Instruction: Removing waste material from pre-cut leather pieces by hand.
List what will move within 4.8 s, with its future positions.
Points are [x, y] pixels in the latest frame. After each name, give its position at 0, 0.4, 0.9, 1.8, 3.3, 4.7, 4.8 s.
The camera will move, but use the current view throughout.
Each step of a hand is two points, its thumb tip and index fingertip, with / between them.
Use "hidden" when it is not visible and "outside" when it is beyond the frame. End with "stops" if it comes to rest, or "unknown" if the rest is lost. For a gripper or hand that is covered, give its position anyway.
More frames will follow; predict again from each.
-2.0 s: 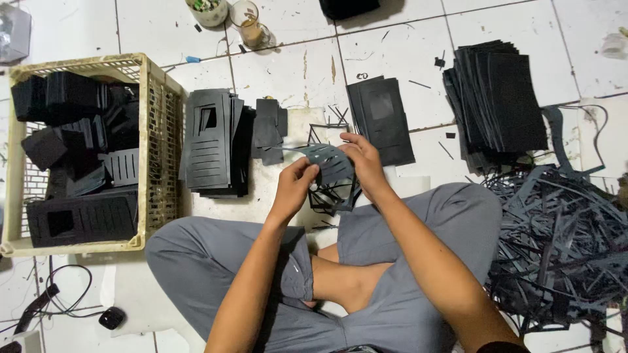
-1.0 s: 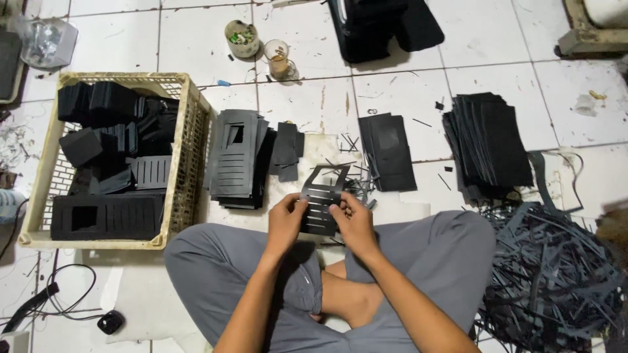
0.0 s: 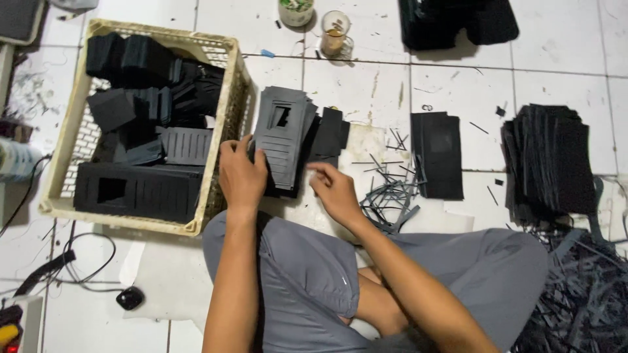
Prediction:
left hand: [258, 150]/[249, 138] [365, 168]/[372, 159] [382, 180]/[389, 175] [385, 181]/[392, 177] [387, 183]/[393, 178] [383, 185]/[390, 179] [380, 186]/[390, 179]
right hand: [314, 182]/[308, 168] [445, 198]/[439, 191] [438, 179]/[458, 173] [440, 178]/[458, 172] [420, 173]/[453, 161] [427, 177]/[452, 162] [427, 178]/[452, 162]

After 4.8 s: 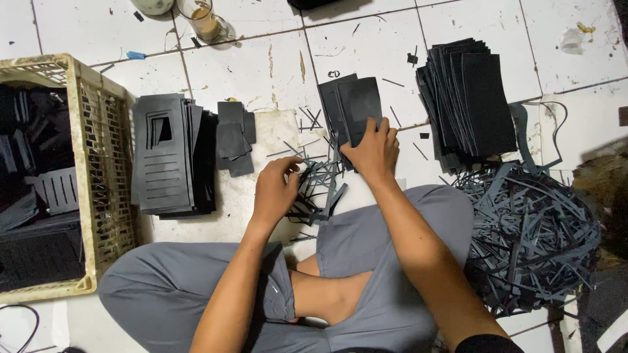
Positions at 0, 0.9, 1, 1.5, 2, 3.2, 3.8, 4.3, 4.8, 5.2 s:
black leather panel with window and slots: [360, 121] [363, 122] [360, 120] [347, 115] [300, 186] [284, 186] [274, 186] [285, 194] [282, 202] [281, 194]
small rectangular leather cutout: hidden hidden hidden hidden hidden hidden [315, 156] [335, 141] [254, 117] [218, 127]
left hand: [291, 173]/[301, 161] [350, 137]/[343, 134] [350, 124]/[341, 125] [328, 115]/[324, 106] [284, 182]/[278, 173] [263, 166]/[264, 166] [253, 165]/[254, 164] [271, 177]/[272, 174] stops
right hand: [349, 145]/[371, 121] [358, 142]/[372, 121] [355, 142]/[370, 121] [370, 105]/[387, 99] [292, 179]/[297, 167] [304, 162]/[299, 146] [324, 150]/[316, 135] [338, 136]/[349, 120] [258, 127]/[256, 117] [304, 155]/[308, 141]

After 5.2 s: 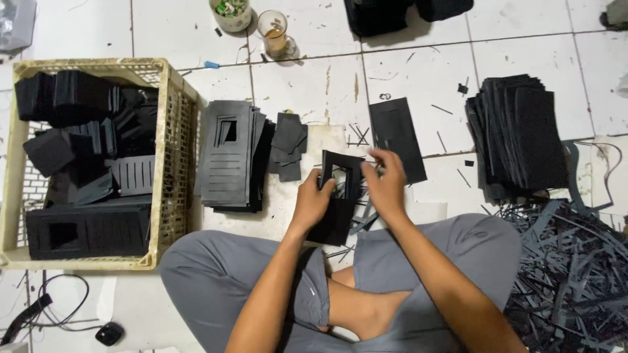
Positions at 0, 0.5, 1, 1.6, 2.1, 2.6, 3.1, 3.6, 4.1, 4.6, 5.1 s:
black leather panel with window and slots: [337, 200] [313, 191] [309, 187] [330, 199] [337, 201] [339, 203] [401, 152] [398, 147] stops
black leather panel with window and slots: [396, 139] [396, 139] [396, 139] [391, 143] [391, 142] [401, 134] [534, 144] [372, 179] [348, 182] [342, 187] [353, 179]
small rectangular leather cutout: hidden hidden hidden hidden hidden hidden hidden hidden hidden [299, 162] [291, 138]
left hand: [332, 183]/[329, 179] [291, 168]/[291, 163] [289, 163]/[289, 160] [318, 175]/[317, 172] [332, 181]/[331, 177] [332, 180]/[332, 178] [400, 137]/[377, 129] [338, 169]/[344, 176] [299, 168]/[319, 168] [304, 173]/[303, 177] [308, 153]/[306, 153]
right hand: [364, 167]/[369, 154] [361, 180]/[382, 158] [339, 222]/[330, 211] [389, 146]/[418, 134] [392, 136]/[412, 129] [400, 139]/[408, 129] [526, 147]/[543, 133] [375, 174]/[376, 163] [341, 170]/[351, 172] [342, 170]/[347, 180] [359, 159]/[353, 162]

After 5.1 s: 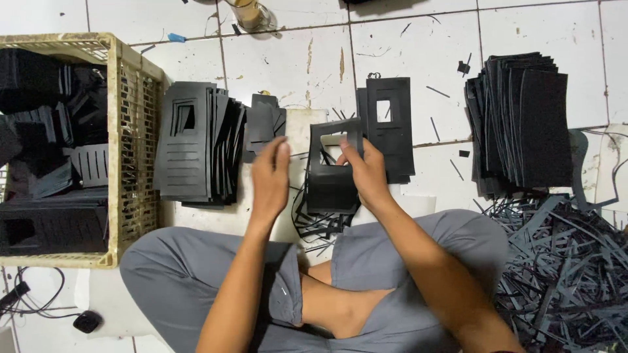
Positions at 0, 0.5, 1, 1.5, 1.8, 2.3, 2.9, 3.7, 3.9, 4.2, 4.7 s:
black leather panel with window and slots: [334, 169] [321, 168] [316, 174] [337, 205] [338, 206] [270, 143] [251, 146] [335, 165] [340, 158] [338, 156] [391, 126]
thin leather border strip: hidden [366, 135] [365, 130] [367, 142] [373, 139] [326, 216] [345, 233] stops
left hand: [282, 140]/[283, 138] [310, 157]/[315, 164] [312, 158]/[316, 162] [334, 194]/[337, 197] [338, 199]/[337, 208] [265, 138]/[269, 134] [229, 136]/[236, 131] [316, 156]/[325, 144] [323, 164]/[327, 149] [322, 158]/[325, 145] [314, 153]/[321, 146]
right hand: [342, 144]/[336, 147] [371, 135]/[362, 146] [396, 127]/[388, 137] [349, 141]/[353, 152] [358, 135]/[359, 144] [319, 180]/[327, 183] [336, 197]/[338, 168] [344, 160]/[345, 137] [351, 152]/[351, 131] [350, 158]/[349, 136] [404, 131]/[409, 114]

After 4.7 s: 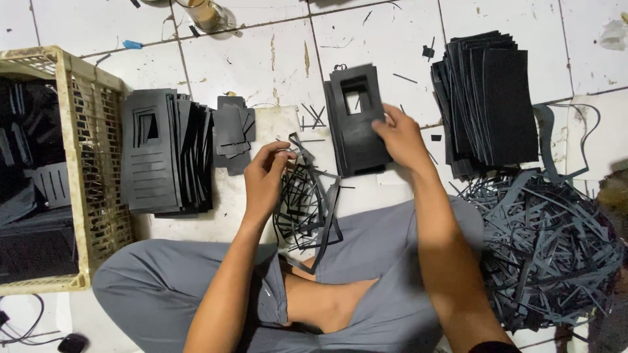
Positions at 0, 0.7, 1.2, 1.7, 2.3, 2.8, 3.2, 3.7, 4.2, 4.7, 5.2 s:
black leather panel with window and slots: [359, 120] [359, 122] [358, 123] [330, 159] [305, 160] [295, 183] [291, 192] [287, 190] [290, 192] [290, 190] [285, 186]
left hand: [283, 155]/[290, 147] [288, 160]/[294, 150] [289, 160]/[295, 152] [289, 153]/[306, 154] [297, 161]/[297, 159] [282, 187]/[282, 186] [288, 197]/[286, 193] [283, 197]/[281, 192] [288, 196]/[285, 188] [288, 195]/[284, 192] [281, 192]/[280, 190]
right hand: [372, 124]/[376, 107] [366, 142]/[386, 121] [365, 139]/[380, 122] [335, 140]/[343, 133] [305, 167]/[310, 168] [307, 190]/[304, 181] [293, 202]/[297, 198] [295, 192]/[295, 194] [297, 199]/[297, 198] [297, 196]/[297, 184] [300, 194]/[298, 191]

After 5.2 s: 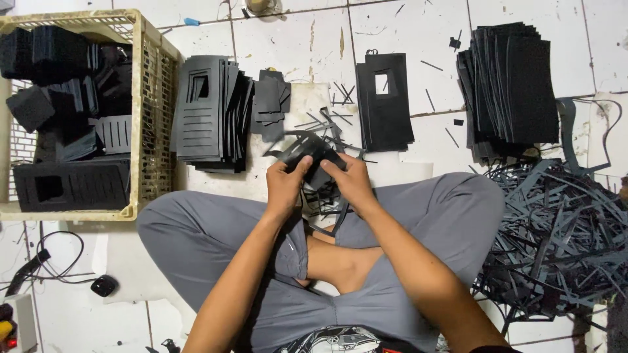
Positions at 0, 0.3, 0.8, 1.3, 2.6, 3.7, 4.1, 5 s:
left hand: [308, 160]/[307, 161] [313, 161]/[310, 161] [307, 164]/[308, 169] [315, 163]/[312, 164] [292, 145]/[300, 157] [309, 159]/[304, 150] [310, 162]/[306, 150] [315, 166]/[304, 144]
right hand: [325, 166]/[323, 164] [325, 167]/[323, 164] [328, 167]/[323, 166] [324, 168]/[320, 167] [320, 162]/[327, 145] [324, 156]/[324, 146] [313, 167]/[313, 168] [322, 160]/[322, 148]

